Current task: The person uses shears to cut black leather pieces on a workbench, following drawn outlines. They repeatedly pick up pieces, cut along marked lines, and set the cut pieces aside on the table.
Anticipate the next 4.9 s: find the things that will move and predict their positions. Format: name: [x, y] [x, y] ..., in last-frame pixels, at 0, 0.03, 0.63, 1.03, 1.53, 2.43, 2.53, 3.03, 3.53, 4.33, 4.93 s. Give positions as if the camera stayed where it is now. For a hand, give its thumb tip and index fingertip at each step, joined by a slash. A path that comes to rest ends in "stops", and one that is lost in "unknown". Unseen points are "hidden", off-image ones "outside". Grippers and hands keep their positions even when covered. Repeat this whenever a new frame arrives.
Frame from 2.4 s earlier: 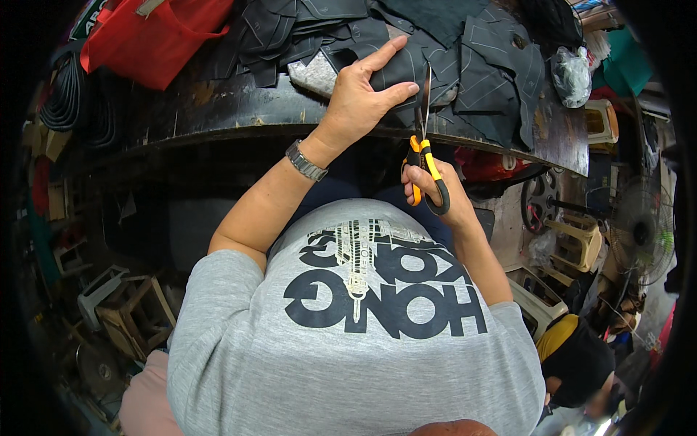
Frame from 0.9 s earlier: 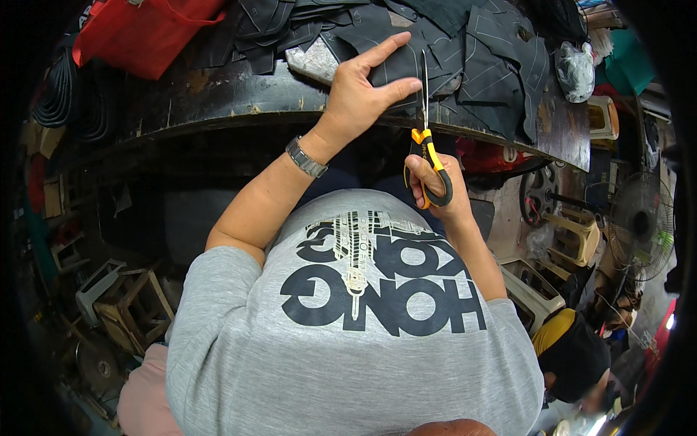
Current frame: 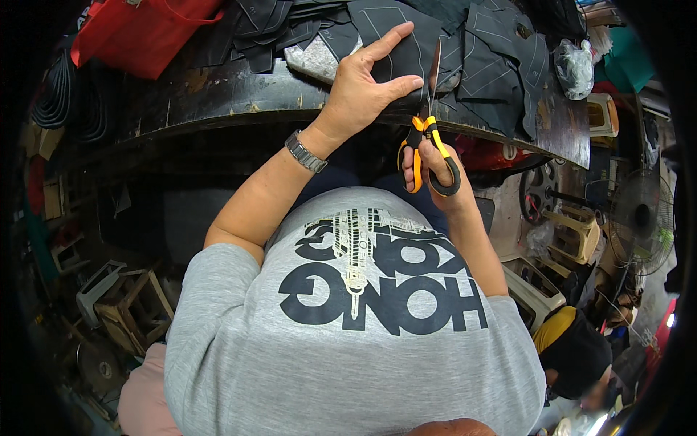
yellow and black shears: [427, 122] [427, 122] [425, 128] [419, 131] [417, 123] [418, 132] [418, 130] [421, 122] [425, 105] [422, 112] [419, 146]
small black leather piece with outline: [396, 49] [396, 49] [395, 55] [392, 55] [391, 59] [387, 62] [387, 60] [392, 66] [398, 71] [394, 78] [367, 108]
left hand: [419, 85]/[412, 30] [419, 85]/[412, 30] [410, 84]/[414, 33] [407, 80]/[410, 35] [408, 83]/[407, 37] [400, 84]/[399, 39] [401, 85]/[401, 39] [405, 91]/[404, 40] [411, 96]/[411, 45] [404, 94]/[409, 59] [366, 124]/[388, 104]
right hand: [421, 139]/[411, 162] [421, 140]/[411, 163] [413, 152]/[417, 173] [405, 156]/[410, 176] [415, 142]/[402, 165] [399, 154]/[406, 170] [402, 152]/[407, 168] [403, 145]/[410, 162] [411, 125]/[414, 144] [405, 130]/[413, 153] [414, 174]/[413, 177]

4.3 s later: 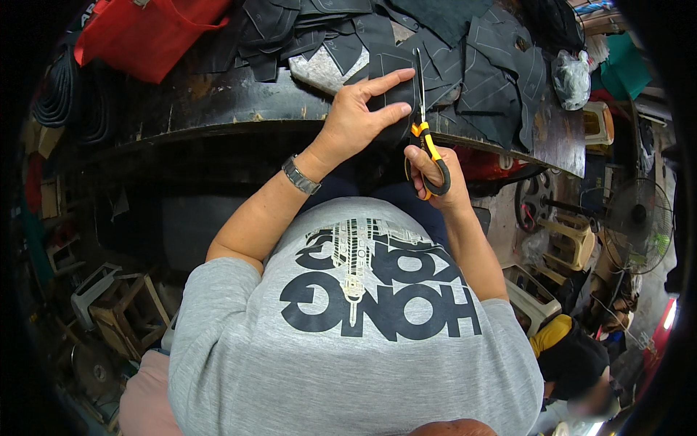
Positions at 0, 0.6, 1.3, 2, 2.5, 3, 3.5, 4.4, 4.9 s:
yellow and black shears: [423, 129] [419, 162] [417, 166] [416, 165] [433, 123] [465, 121] [465, 126] [412, 164] [412, 162]
small black leather piece with outline: [396, 95] [369, 124] [366, 137] [366, 146] [374, 185] [402, 92] [417, 107] [383, 90] [381, 83]
left hand: [406, 111]/[411, 76] [367, 140]/[390, 120] [363, 146]/[389, 128] [368, 161]/[394, 145] [372, 191]/[385, 192] [412, 151]/[420, 101] [423, 123]/[434, 100] [398, 117]/[397, 71] [394, 115]/[390, 64]
right hand: [405, 146]/[413, 169] [413, 190]/[412, 192] [407, 193]/[421, 204] [405, 191]/[417, 200] [408, 161]/[413, 151] [434, 126]/[434, 119] [429, 141]/[426, 140] [401, 189]/[402, 198] [397, 187]/[403, 194]

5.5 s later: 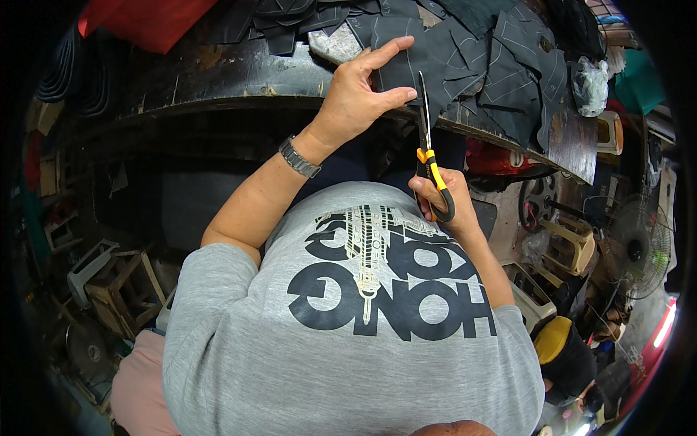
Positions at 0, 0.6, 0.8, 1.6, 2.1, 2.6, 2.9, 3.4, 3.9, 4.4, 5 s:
yellow and black shears: [427, 155] [426, 143] [424, 147] [420, 144] [431, 153] [423, 157] [430, 158] [427, 164] [433, 174] [429, 177] [428, 182]
small black leather piece with outline: [396, 65] [395, 72] [395, 69] [403, 88] [408, 84] [409, 90] [409, 90] [408, 96] [412, 105] [410, 106] [415, 117]
left hand: [411, 95]/[410, 43] [412, 102]/[408, 46] [404, 85]/[408, 45] [408, 91]/[418, 45] [412, 96]/[419, 35] [410, 87]/[411, 37] [408, 83]/[412, 36] [409, 90]/[411, 38] [414, 100]/[412, 44] [413, 104]/[411, 49] [417, 117]/[419, 63]
right hand: [406, 178]/[417, 192] [407, 168]/[420, 182] [405, 171]/[419, 186] [403, 168]/[410, 185] [417, 154]/[408, 168] [402, 161]/[409, 183] [407, 153]/[409, 173] [397, 159]/[403, 172] [408, 154]/[409, 162] [398, 152]/[406, 163] [413, 150]/[410, 160]

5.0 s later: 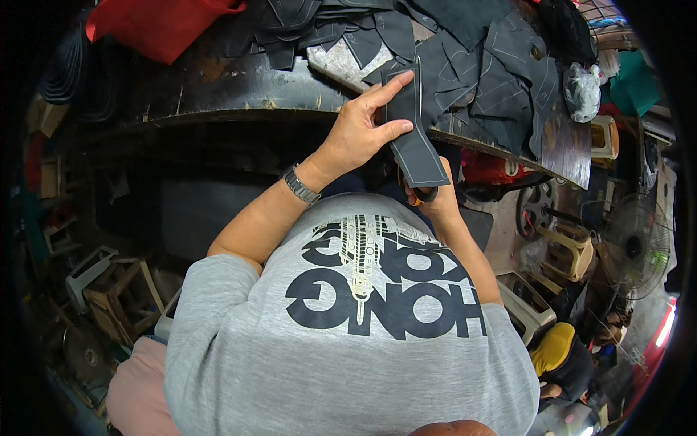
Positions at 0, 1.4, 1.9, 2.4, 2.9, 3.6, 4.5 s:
yellow and black shears: [423, 192] [291, 205] [312, 193] [404, 159] [389, 178] [437, 174] [445, 191]
large black leather sheet with outlines: [521, 61] [521, 61] [521, 61] [521, 61] [525, 65] [428, 52] [435, 63]
right hand: [408, 161]/[405, 170] [333, 202]/[331, 188] [356, 203]/[356, 187] [400, 191]/[429, 183] [388, 208]/[413, 200] [432, 195]/[419, 209] [436, 212]/[427, 219]

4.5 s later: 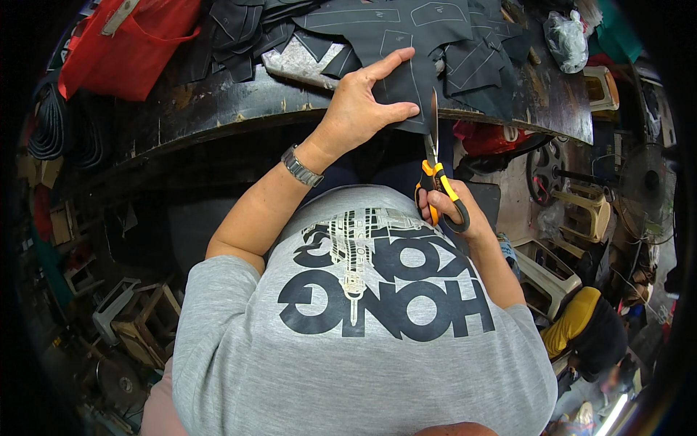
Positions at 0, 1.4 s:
right hand: [426, 193]/[421, 201] [415, 182]/[421, 195]

